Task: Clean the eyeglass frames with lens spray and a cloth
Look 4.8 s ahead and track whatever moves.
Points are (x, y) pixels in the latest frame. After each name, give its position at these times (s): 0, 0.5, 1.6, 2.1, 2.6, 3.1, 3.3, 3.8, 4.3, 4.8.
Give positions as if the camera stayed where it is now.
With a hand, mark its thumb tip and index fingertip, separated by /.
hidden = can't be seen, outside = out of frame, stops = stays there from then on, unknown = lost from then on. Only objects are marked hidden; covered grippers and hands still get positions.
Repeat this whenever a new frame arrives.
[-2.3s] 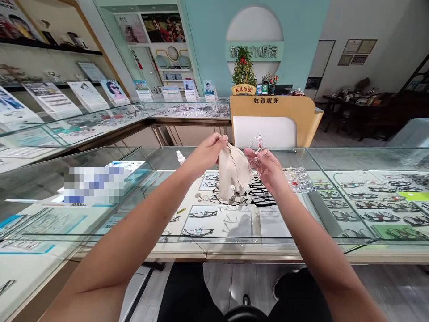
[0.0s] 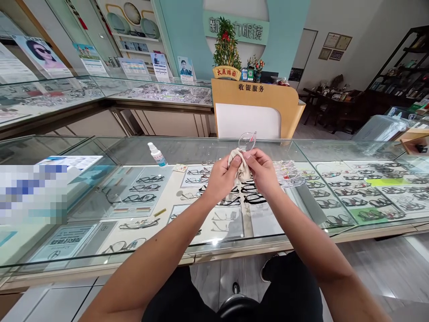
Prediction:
beige cleaning cloth: (239, 165) (233, 149) (231, 155) (232, 163) (231, 165) (230, 167) (234, 161) (227, 172) (236, 162) (244, 168)
clear pink eyeglasses with red accents: (246, 148) (239, 148) (236, 152) (236, 154) (237, 156) (239, 156) (240, 156) (235, 159) (240, 157) (248, 156)
left hand: (245, 154)/(238, 170) (231, 145)/(232, 159) (241, 154)/(233, 151) (242, 160)/(234, 153) (233, 149)/(233, 156) (235, 148)/(233, 155) (236, 151)/(238, 153) (225, 139)/(227, 157) (231, 155)/(230, 157) (236, 161)/(231, 158)
right hand: (245, 153)/(245, 159) (241, 156)/(243, 161) (234, 163)/(240, 166) (234, 171)/(240, 172) (235, 171)/(243, 172) (233, 175)/(241, 176) (241, 164)/(248, 169) (228, 175)/(238, 175) (248, 154)/(251, 159) (253, 152)/(256, 159)

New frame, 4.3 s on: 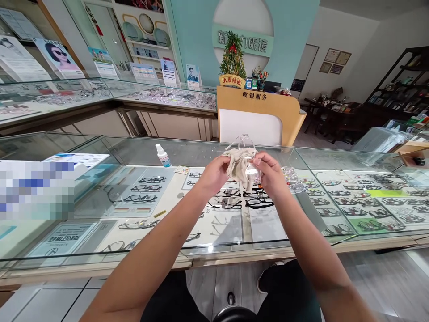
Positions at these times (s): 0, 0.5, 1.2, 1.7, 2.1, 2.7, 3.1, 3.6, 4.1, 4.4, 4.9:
beige cleaning cloth: (240, 166) (248, 172) (250, 175) (272, 145) (314, 90) (287, 106) (288, 107) (290, 109) (298, 106) (300, 103) (277, 117)
clear pink eyeglasses with red accents: (245, 161) (252, 161) (244, 163) (237, 140) (223, 62) (236, 80) (248, 82) (249, 83) (255, 84) (258, 85) (246, 89)
left hand: (236, 159)/(235, 161) (240, 165)/(235, 162) (243, 169)/(242, 147) (231, 140)/(213, 111) (209, 72)/(151, 6) (232, 100)/(196, 54) (215, 96)/(213, 69) (234, 103)/(214, 60) (234, 100)/(226, 74) (238, 106)/(229, 79) (237, 100)/(217, 68)
right hand: (252, 159)/(254, 164) (258, 157)/(259, 164) (248, 167)/(252, 172) (296, 127)/(280, 137) (339, 85)/(336, 48) (259, 107)/(273, 89) (268, 102)/(280, 90) (269, 106)/(279, 91) (273, 103)/(288, 88) (270, 103)/(291, 90) (261, 114)/(268, 107)

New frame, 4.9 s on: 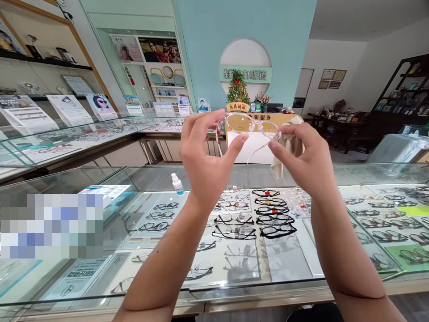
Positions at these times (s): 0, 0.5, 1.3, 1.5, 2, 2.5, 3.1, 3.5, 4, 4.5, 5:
beige cleaning cloth: (287, 145) (303, 131) (296, 138) (286, 147) (283, 151) (285, 152) (293, 150) (283, 144) (291, 162) (344, 202) (331, 213)
clear pink eyeglasses with red accents: (255, 125) (257, 121) (252, 123) (252, 123) (255, 126) (256, 127) (248, 120) (264, 134) (265, 142) (320, 205) (313, 219)
left hand: (249, 137)/(229, 114) (245, 136)/(226, 108) (245, 138)/(216, 108) (246, 137)/(216, 107) (252, 141)/(224, 112) (253, 142)/(223, 109) (237, 132)/(216, 105) (249, 134)/(257, 142) (262, 146)/(273, 157) (253, 156)/(248, 160) (252, 160)/(247, 162)
right hand: (271, 144)/(277, 136) (271, 137)/(289, 118) (277, 136)/(285, 116) (292, 127)/(282, 120) (297, 124)/(277, 128) (297, 124)/(277, 130) (292, 128)/(287, 133) (264, 150)/(265, 130) (267, 160)/(265, 145) (323, 212)/(323, 204) (323, 228)/(323, 226)

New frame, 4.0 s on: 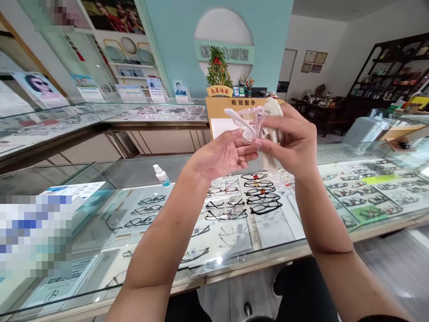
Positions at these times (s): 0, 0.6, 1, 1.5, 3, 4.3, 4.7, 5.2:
beige cleaning cloth: (271, 132) (319, 175) (309, 186) hidden (251, 133) (220, 187) stops
clear pink eyeglasses with red accents: (249, 123) (300, 181) (295, 195) (295, 193) hidden hidden hidden hidden
translucent purple-gray eyeglasses: hidden hidden hidden hidden (234, 117) (225, 140) (219, 153) (216, 153)
left hand: (246, 127)/(258, 140) (238, 139)/(234, 144) (238, 144)/(233, 147) (235, 142)/(231, 145) (244, 127)/(239, 132) (229, 132)/(221, 143) (228, 140)/(217, 152) (230, 134)/(224, 142)
right hand: (251, 141)/(249, 126) (303, 187)/(303, 180) (303, 201)/(303, 200) (306, 200)/(306, 196) (242, 133)/(243, 121) (234, 136)/(226, 135) (228, 149)/(223, 153) (227, 150)/(223, 153)

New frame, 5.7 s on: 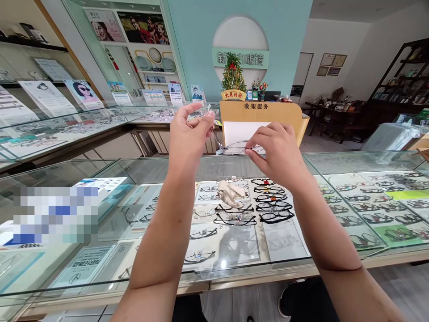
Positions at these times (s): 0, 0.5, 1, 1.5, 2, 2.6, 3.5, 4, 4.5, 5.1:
translucent purple-gray eyeglasses: (235, 146) (261, 115) (269, 113) (275, 113) (274, 114) (283, 111) (282, 110) (280, 110) (253, 133) (247, 135)
small white spray bottle: (172, 173) (172, 173) (172, 173) (172, 173) (172, 173) (180, 176) (178, 166) (185, 154) hidden hidden
left hand: (221, 107)/(205, 106) (244, 130)/(240, 130) (258, 144)/(257, 145) (263, 148)/(259, 150) (258, 149)/(257, 138) (189, 166)/(179, 161) (187, 161)/(188, 163) (177, 134)/(193, 152) (195, 100)/(214, 148) (224, 112)/(226, 151)
right hand: (247, 148)/(244, 150) (262, 123)/(265, 133) (273, 114)/(260, 125) (278, 112)/(265, 120) (278, 113)/(267, 118) (288, 107)/(283, 113) (288, 105)/(281, 114) (285, 105)/(280, 114) (251, 128)/(255, 137) (247, 131)/(250, 140)

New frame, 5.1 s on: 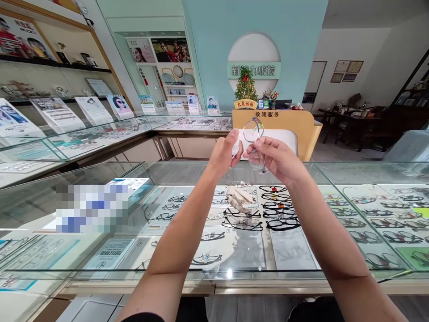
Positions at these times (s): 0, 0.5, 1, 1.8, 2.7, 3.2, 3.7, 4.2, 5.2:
beige cleaning cloth: (241, 198) (241, 198) (241, 198) (241, 198) (240, 195) (248, 173) (267, 160) (262, 165) (259, 162)
translucent purple-gray eyeglasses: (255, 144) (265, 137) (268, 135) (268, 137) (269, 136) (270, 135) (278, 134) (271, 130) (268, 129)
small white spray bottle: hidden hidden (217, 158) (221, 170) stops
left hand: (235, 124)/(236, 158) (232, 126)/(236, 154) (219, 160)/(216, 157) (220, 156)/(214, 151) (241, 189)/(240, 187) (249, 148)/(241, 149) (266, 147)/(258, 149) (269, 147)/(262, 147) (267, 145)/(268, 149)
right hand: (254, 141)/(258, 148) (265, 129)/(265, 137) (268, 123)/(268, 134) (268, 123)/(268, 134) (268, 123)/(269, 133) (270, 123)/(270, 132) (269, 125)/(272, 136) (262, 131)/(268, 136) (264, 130)/(267, 138)

